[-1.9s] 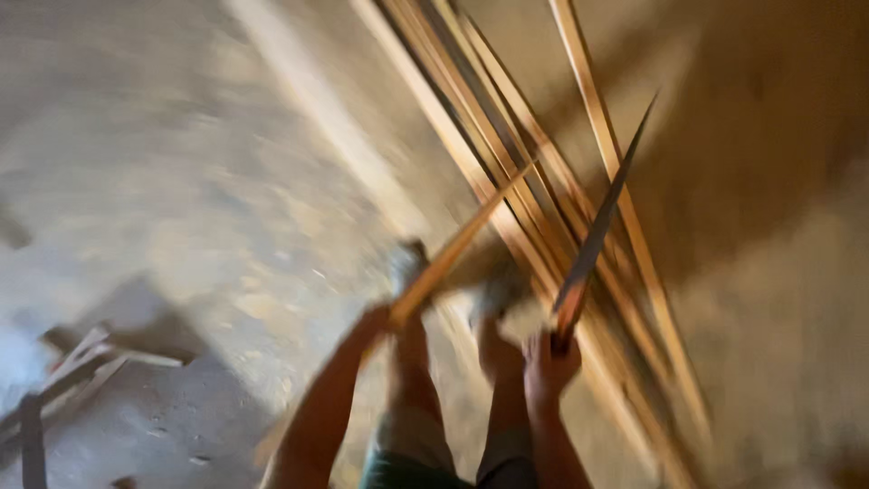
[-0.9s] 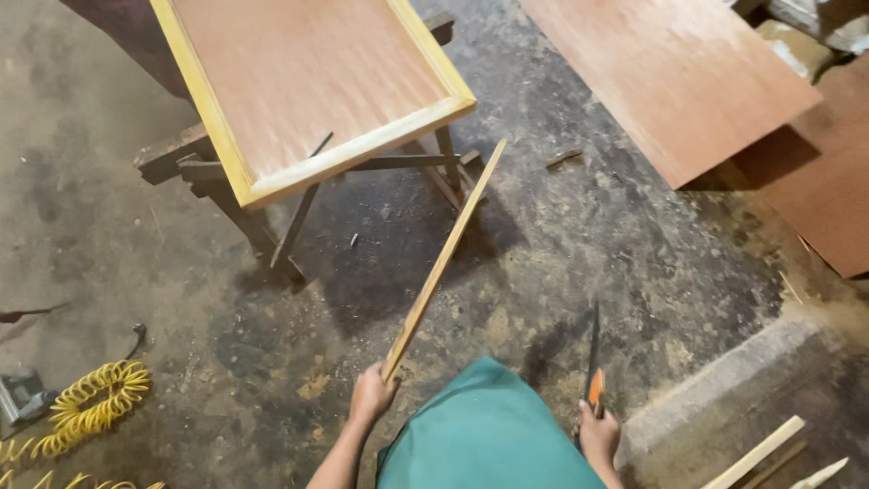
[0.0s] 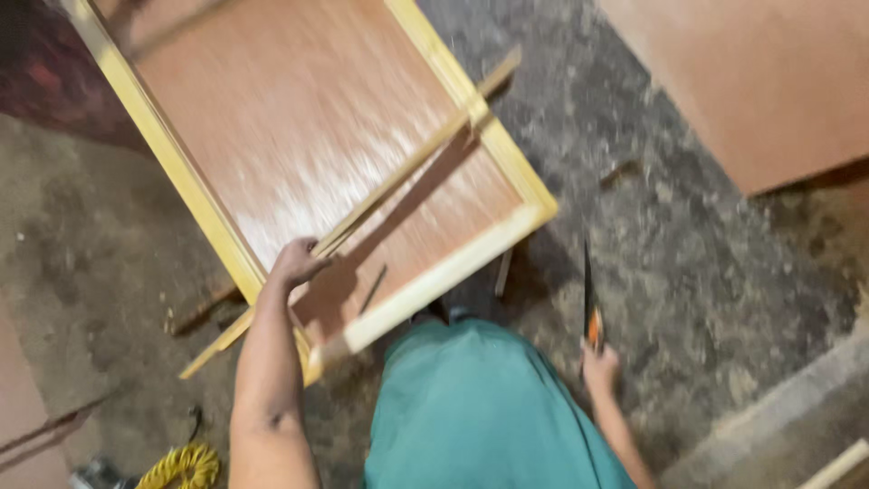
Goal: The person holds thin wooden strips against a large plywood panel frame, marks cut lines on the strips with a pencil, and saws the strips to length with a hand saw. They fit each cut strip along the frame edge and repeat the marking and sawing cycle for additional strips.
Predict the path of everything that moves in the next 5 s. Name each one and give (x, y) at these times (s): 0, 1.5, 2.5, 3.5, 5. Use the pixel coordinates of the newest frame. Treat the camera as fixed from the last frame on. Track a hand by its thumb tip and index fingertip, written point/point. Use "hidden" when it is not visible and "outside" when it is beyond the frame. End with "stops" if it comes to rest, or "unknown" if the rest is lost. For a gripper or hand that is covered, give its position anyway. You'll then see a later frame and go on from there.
thin yellow wooden strip: (356, 217) (418, 275) (412, 158) (296, 310) (412, 274)
hand saw with orange and black handle: (591, 302) (460, 147) stops
left hand: (334, 262)/(326, 249) (411, 298)/(400, 298) (370, 247)/(383, 251) (218, 344)/(239, 322) (291, 364)/(266, 340)
right hand: (579, 331)/(584, 346) (467, 181)/(464, 166) (405, 249)/(403, 225) (489, 146)/(471, 143) (386, 266)/(380, 264)

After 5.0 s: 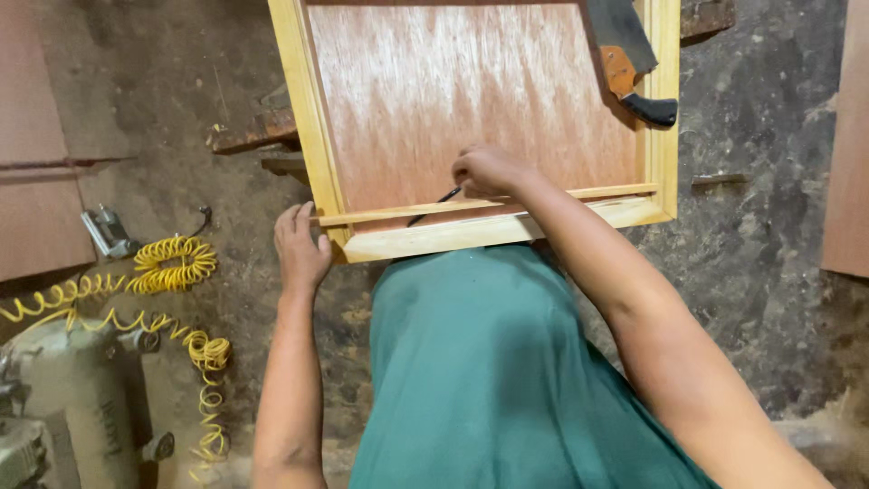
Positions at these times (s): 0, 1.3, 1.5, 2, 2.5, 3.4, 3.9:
thin yellow wooden strip: (482, 204) (464, 230) (461, 241) (474, 247) (479, 251) (471, 239) (456, 242)
black pencil: (437, 204) (491, 233) (492, 242) (504, 245) (488, 238) (395, 208) (426, 193)
left hand: (324, 238)/(307, 203) (306, 253)/(308, 244) (308, 261)/(310, 255) (315, 271)/(320, 268) (329, 272)/(332, 269) (344, 265)/(344, 262) (346, 264)/(346, 262)
right hand: (463, 186)/(458, 180) (513, 226)/(513, 215) (512, 239)/(509, 225) (522, 243)/(521, 227) (462, 218)/(454, 211) (383, 220)/(384, 222) (418, 202)/(412, 191)

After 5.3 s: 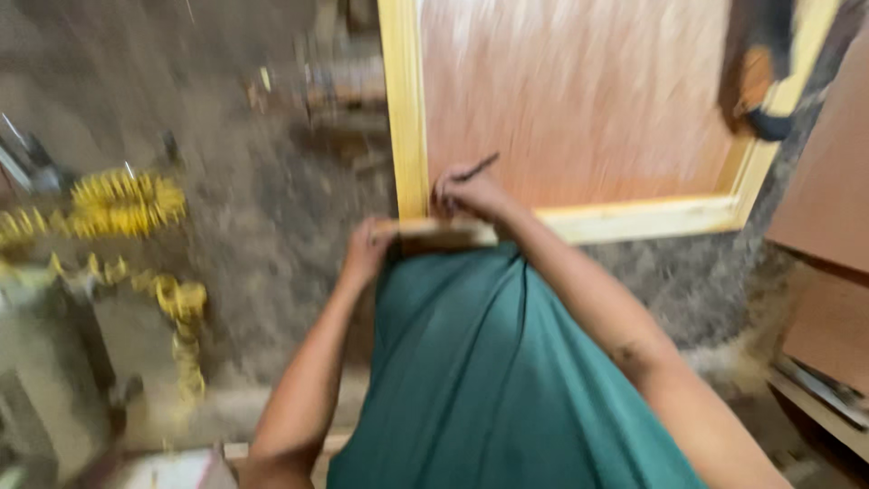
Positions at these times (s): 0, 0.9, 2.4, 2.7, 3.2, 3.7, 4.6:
thin yellow wooden strip: (550, 216) (549, 228) (548, 228) (547, 228) (535, 227) (484, 144) (607, 199)
hand saw with orange and black handle: (764, 54) (764, 54) hidden hidden hidden hidden (836, 120)
black pencil: (470, 173) (457, 185) (452, 190) (452, 190) (491, 117) (535, 31) (535, 31)
left hand: (397, 227)/(396, 219) (400, 243)/(395, 238) (397, 243)/(392, 239) (396, 242)/(391, 238) (393, 248)/(390, 227) (514, 224)/(516, 174) (601, 224)/(585, 195)
right hand: (429, 189)/(427, 192) (440, 210)/(442, 217) (436, 213)/(440, 219) (436, 212)/(439, 218) (506, 176)/(508, 176) (552, 223)/(574, 202) (755, 155)/(760, 137)

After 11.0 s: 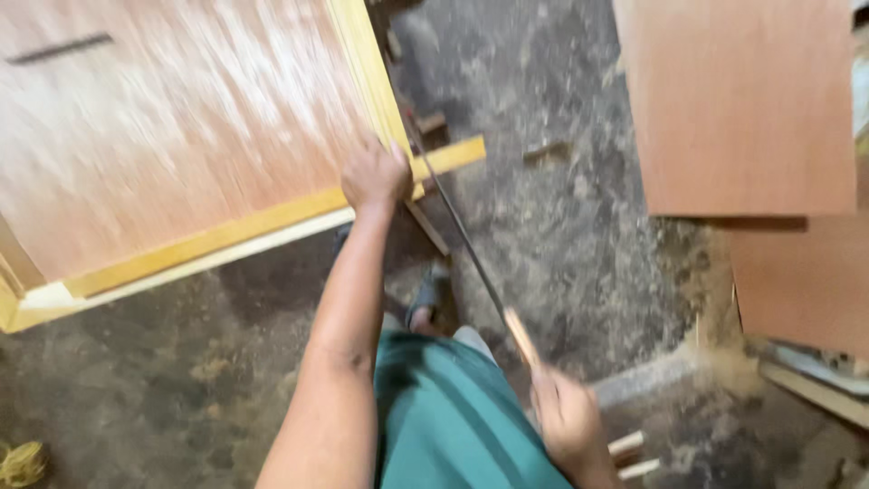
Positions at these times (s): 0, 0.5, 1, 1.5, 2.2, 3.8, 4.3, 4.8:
thin yellow wooden strip: (285, 215) (285, 190) (283, 212) (281, 209) (288, 222) stops
hand saw with orange and black handle: (478, 265) (444, 208) (483, 269) (462, 242) (478, 270) (455, 210) (448, 204) (450, 206)
left hand: (392, 144)/(363, 133) (396, 143)/(372, 129) (395, 135)/(375, 156) (396, 136)/(381, 159) (398, 135)/(368, 142) stops
right hand: (526, 351)/(519, 370) (484, 282)/(481, 308) (537, 351)/(534, 367) (508, 315)/(507, 349) (531, 353)/(529, 381) (501, 292)/(499, 306) (485, 266)/(485, 293) (502, 290)/(503, 308)

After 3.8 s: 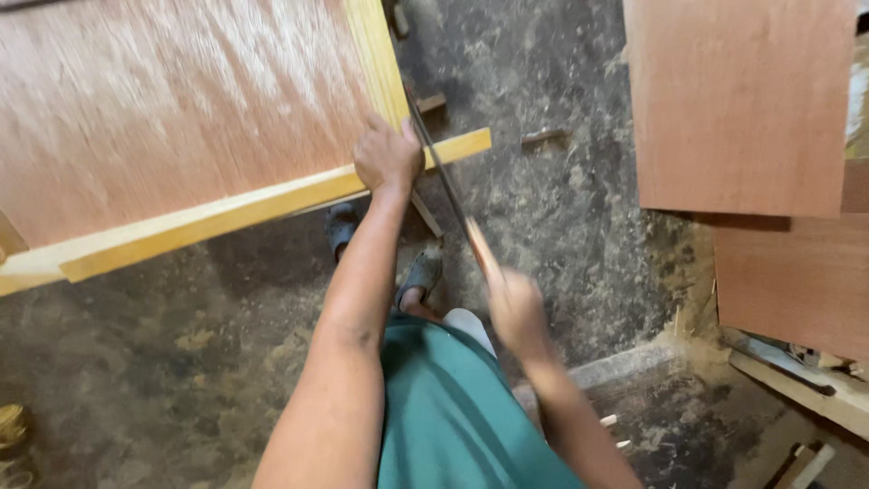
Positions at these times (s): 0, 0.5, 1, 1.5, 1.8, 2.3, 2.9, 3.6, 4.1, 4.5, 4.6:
hand saw with orange and black handle: (455, 197) (448, 190) (450, 191) (448, 189) (474, 254) (452, 212) (447, 198) (467, 262) (465, 253) (483, 295) (465, 249)
right hand: (496, 280)/(493, 294) (481, 254)/(479, 280) (496, 279)/(496, 296) (491, 271)/(488, 292) (514, 322)/(506, 344) (491, 287)/(487, 309) (479, 280)/(478, 288) (506, 342)/(496, 353) (499, 327)/(493, 347) (523, 375)/(512, 396) (505, 327)/(500, 347)

